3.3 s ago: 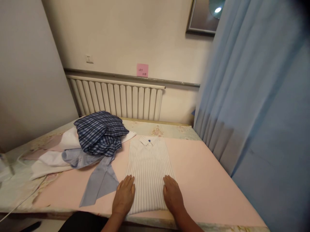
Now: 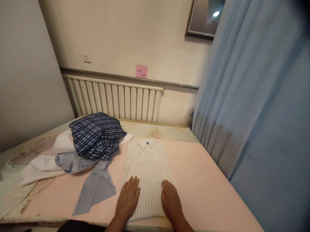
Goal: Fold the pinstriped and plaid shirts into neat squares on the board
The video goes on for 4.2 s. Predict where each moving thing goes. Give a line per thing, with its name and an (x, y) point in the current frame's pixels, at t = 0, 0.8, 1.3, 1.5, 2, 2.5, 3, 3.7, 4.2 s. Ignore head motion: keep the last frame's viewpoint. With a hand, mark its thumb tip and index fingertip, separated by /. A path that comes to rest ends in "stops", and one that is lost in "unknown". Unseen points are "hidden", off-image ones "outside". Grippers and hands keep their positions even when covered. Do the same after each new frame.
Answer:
left hand: (138, 188)/(139, 179) (137, 196)/(138, 184) (128, 218)/(133, 200) (117, 216)/(132, 202) (126, 219)/(136, 199) (149, 198)/(153, 186) (149, 197)/(150, 184) (139, 193)/(139, 182) (138, 193)/(138, 183)
right hand: (166, 192)/(161, 183) (165, 205)/(161, 191) (178, 213)/(168, 200) (180, 211)/(169, 200) (183, 215)/(171, 201) (155, 200)/(150, 187) (161, 199)/(158, 187) stops

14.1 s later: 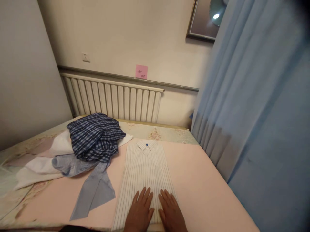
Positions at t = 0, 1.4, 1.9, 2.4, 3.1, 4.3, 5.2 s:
white pinstriped shirt: (146, 181) (147, 181) (153, 204) (155, 192) (152, 183) (153, 180) (153, 180)
left hand: (149, 207)/(154, 194) (115, 215)/(127, 201) unknown
right hand: (164, 209)/(158, 195) (181, 205)/(172, 198) outside/(193, 223) (192, 188)/(188, 187) (172, 168)/(173, 170) (157, 183)/(156, 174) (173, 188)/(172, 179)

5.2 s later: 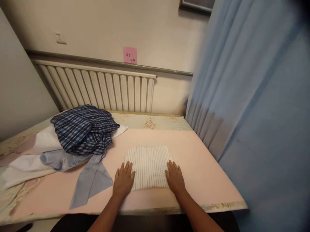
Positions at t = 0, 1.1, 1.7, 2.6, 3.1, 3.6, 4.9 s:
left hand: (133, 172)/(132, 163) (151, 156)/(150, 150) (150, 151)/(148, 145) (141, 170)/(140, 161) (140, 173)/(139, 164) (140, 173)/(139, 164) (129, 172)/(128, 164)
right hand: (167, 171)/(167, 163) (170, 174)/(167, 166) (170, 173)/(168, 165) (171, 174)/(170, 166) (176, 172)/(175, 166) (175, 171)/(173, 170) (177, 173)/(175, 170)

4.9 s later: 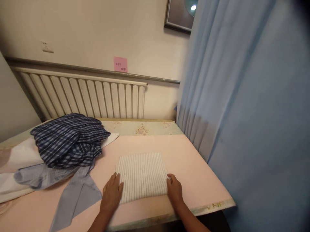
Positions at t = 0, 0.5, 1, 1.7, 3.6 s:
white pinstriped shirt: (142, 176) (142, 176) (142, 177) (141, 175) (179, 149)
left hand: (120, 183)/(119, 175) (120, 183)/(117, 175) (119, 184)/(117, 175) (119, 184)/(117, 176) (132, 171)/(131, 165)
right hand: (170, 179)/(167, 175) (170, 183)/(169, 176) (168, 179)/(169, 181) (165, 171)/(164, 171) (178, 163)/(172, 155)

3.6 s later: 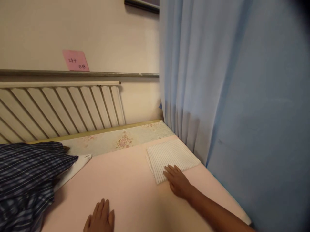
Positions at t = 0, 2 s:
right hand: (173, 180)/(164, 170) (185, 162)/(177, 154)

